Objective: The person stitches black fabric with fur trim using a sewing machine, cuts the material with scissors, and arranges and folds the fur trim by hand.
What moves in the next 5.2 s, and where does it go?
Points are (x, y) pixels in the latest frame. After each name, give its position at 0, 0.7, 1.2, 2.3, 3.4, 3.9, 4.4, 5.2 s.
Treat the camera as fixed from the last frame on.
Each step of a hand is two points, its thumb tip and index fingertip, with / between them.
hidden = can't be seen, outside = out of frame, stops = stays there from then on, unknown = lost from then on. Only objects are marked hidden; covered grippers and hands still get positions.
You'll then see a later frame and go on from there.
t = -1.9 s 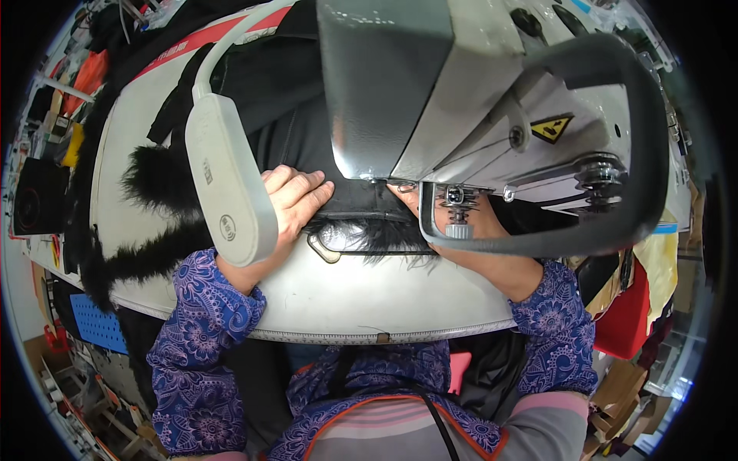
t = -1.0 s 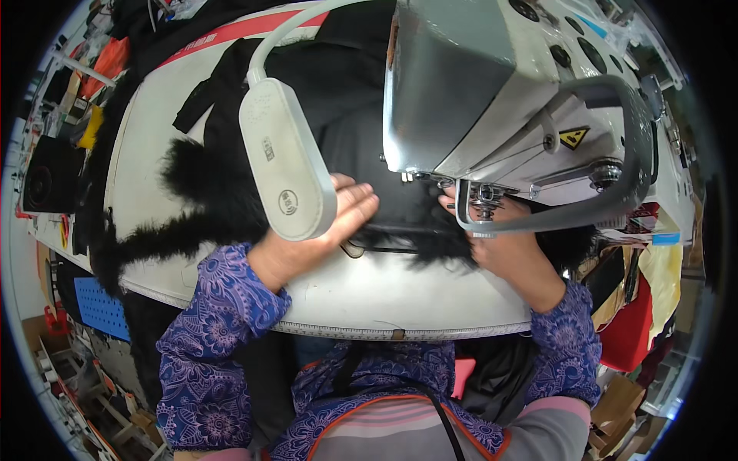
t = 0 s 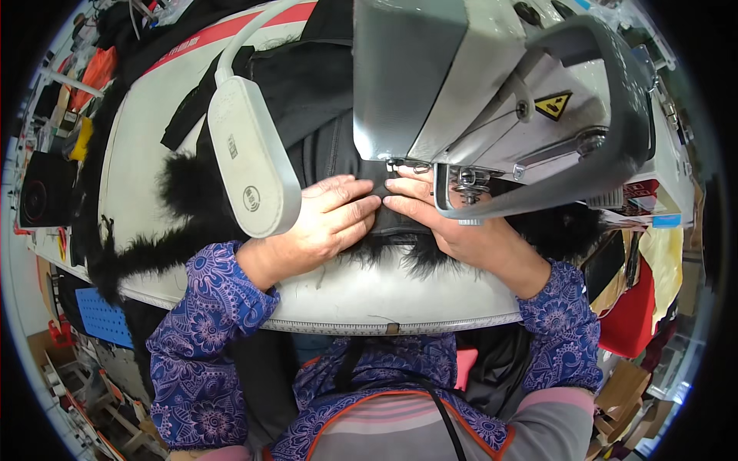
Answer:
black fur-trimmed garment: (337, 150) (339, 140) (347, 131) (343, 138) (346, 134) (343, 132) (344, 129) (350, 118)
left hand: (351, 223)/(370, 205) (342, 205)/(369, 190) (359, 189)/(375, 173) (348, 222)/(374, 197) (352, 208)/(378, 186) (347, 203)/(377, 178) (349, 197)/(380, 172) (330, 183)/(354, 165)
right hand: (427, 209)/(396, 199) (448, 206)/(420, 196) (464, 219)/(452, 204) (453, 205)/(434, 196) (460, 213)/(440, 204) (457, 211)/(443, 206) (453, 203)/(434, 195) (446, 190)/(452, 188)

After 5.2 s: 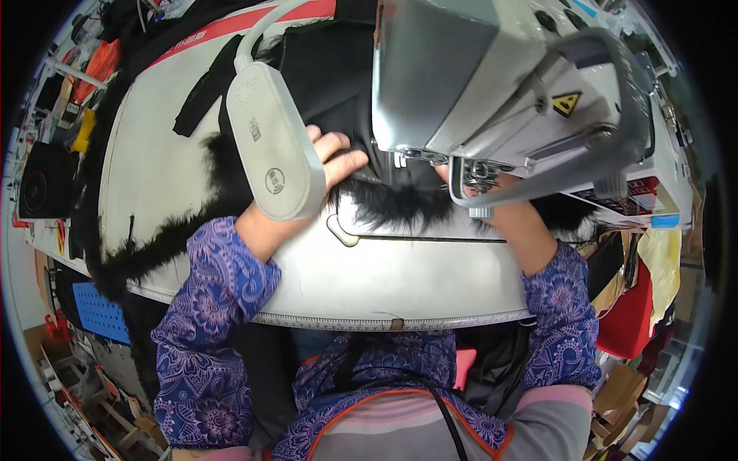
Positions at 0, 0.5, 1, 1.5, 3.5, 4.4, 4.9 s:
black fur-trimmed garment: (349, 118) (385, 181) (393, 181) (385, 180) (352, 131) (384, 175) (376, 173)
left hand: (331, 181)/(355, 163) (345, 210)/(365, 191) (361, 218)/(378, 200) (336, 222)/(347, 210) (349, 186)/(375, 161) (346, 218)/(368, 197) (334, 203)/(356, 184)
right hand: (443, 189)/(448, 186) (444, 194)/(464, 194) (445, 218)/(430, 207) (435, 218)/(413, 206) (454, 204)/(447, 196) (431, 214)/(412, 200) (441, 205)/(425, 197)

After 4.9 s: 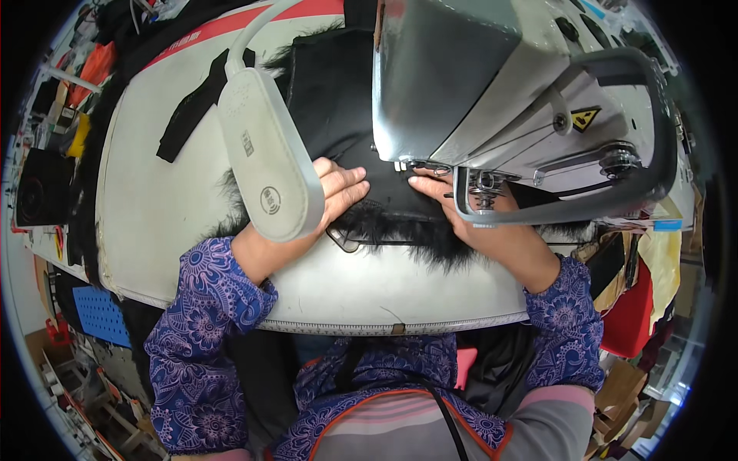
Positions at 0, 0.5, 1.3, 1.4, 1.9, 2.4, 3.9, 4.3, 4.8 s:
black fur-trimmed garment: (381, 175) (379, 176) (393, 185) (394, 184) (382, 182) (395, 184) (386, 193) (392, 192) (393, 199)
left hand: (337, 207)/(360, 186) (347, 194)/(369, 173) (345, 235)/(369, 216) (346, 233)/(371, 214) (328, 223)/(350, 204) (358, 188)/(381, 168) (325, 227)/(328, 216) (352, 240)/(363, 193) (354, 245)/(364, 194)
right hand: (447, 208)/(431, 200) (462, 212)/(458, 211) (466, 218)/(459, 209) (449, 219)/(434, 208) (430, 213)/(416, 197) (461, 206)/(464, 209) (437, 212)/(427, 198) (421, 217)/(431, 201) (418, 242)/(434, 177)

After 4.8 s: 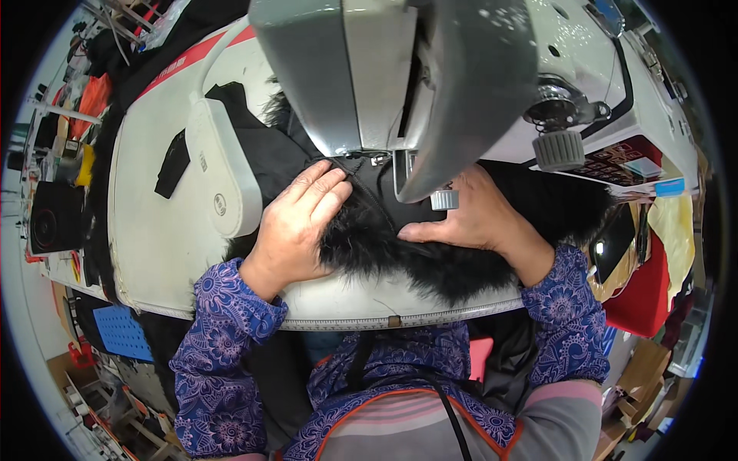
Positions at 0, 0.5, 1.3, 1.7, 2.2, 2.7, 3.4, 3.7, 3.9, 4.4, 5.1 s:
black fur-trimmed garment: (378, 194) (378, 195) (368, 187) (368, 185) (378, 192) (356, 181) (356, 178) (363, 185) (356, 179) stops
left hand: (346, 242)/(348, 191) (330, 241)/(337, 215) (333, 232)/(347, 209) (337, 237)/(349, 210) (324, 242)/(338, 211) (325, 236)/(339, 213) (329, 234)/(338, 215) (329, 233)/(334, 215) (331, 233)/(335, 214) (330, 234)/(334, 215) (326, 233)/(341, 211)
right hand: (406, 233)/(417, 168) (412, 238)/(426, 191) (381, 199)/(389, 189) (388, 195)/(393, 191) (417, 331)/(426, 319) (376, 201)/(370, 187) (373, 192)/(373, 187) (389, 184)/(390, 181) (373, 192)/(376, 191) (370, 200)/(373, 194) (376, 197)/(381, 190)

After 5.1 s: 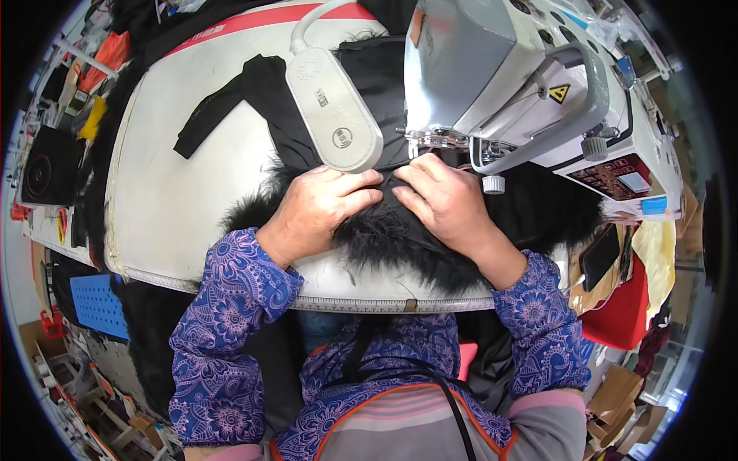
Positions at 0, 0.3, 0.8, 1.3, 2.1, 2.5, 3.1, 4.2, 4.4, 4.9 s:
black fur-trimmed garment: (390, 167) (392, 170) (385, 166) (398, 184) (396, 183) (399, 187) (417, 179) (402, 151) (402, 146) (430, 153)
long black fur strip: (247, 213) (247, 213) (247, 213) (247, 213) (247, 213) (247, 213) (247, 213) (330, 216) (328, 212) (375, 290)
left hand: (351, 215)/(370, 196) (350, 220)/(364, 199) (375, 237)/(373, 199) (333, 255)/(339, 227) (357, 245)/(347, 239) (340, 244)/(350, 221) (361, 226)/(387, 192) (384, 180)/(369, 155) (382, 156)/(370, 145) (394, 155)/(380, 140)
right hand: (404, 187)/(411, 181) (410, 186)/(413, 182) (403, 186)/(402, 178) (449, 236)/(454, 225) (431, 218)/(435, 207) (445, 260)/(458, 242) (450, 263)/(455, 250) (417, 167)/(418, 151) (406, 189)/(403, 172) (445, 235)/(419, 218)

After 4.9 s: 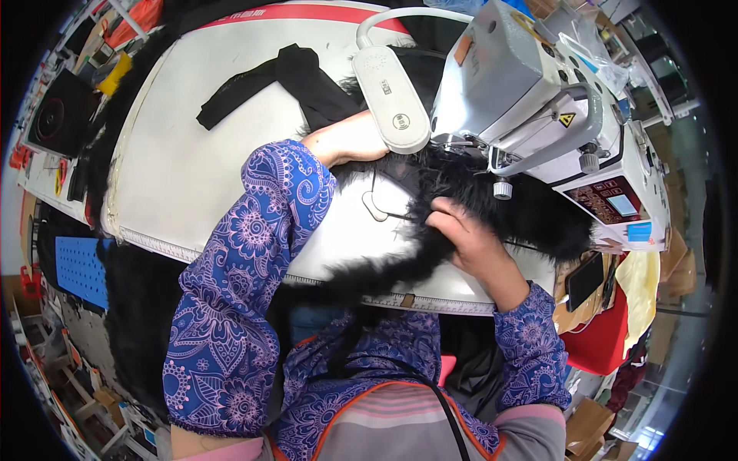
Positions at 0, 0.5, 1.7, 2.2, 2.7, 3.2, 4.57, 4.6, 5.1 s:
black fur-trimmed garment: (444, 164) (449, 167) (462, 170) (457, 167) (429, 155) (431, 154) (423, 151) stops
long black fur strip: (386, 274) (385, 269) (391, 274) (386, 264) (331, 242) (332, 238) (333, 231) (333, 231) (328, 227)
left hand: (413, 159)/(399, 145) (405, 189)/(420, 153) (411, 168)/(419, 155) (407, 164)/(417, 131) (395, 171)/(396, 156) (407, 188)/(411, 165) (400, 186)/(406, 170) (400, 187)/(406, 170) (402, 176)/(405, 166)
right hand: (446, 241)/(426, 220) (443, 222)/(439, 202) (438, 230)/(432, 215) (431, 223)/(410, 203) (418, 192)/(414, 169) (428, 187)/(428, 173) (426, 169)/(431, 177) stops

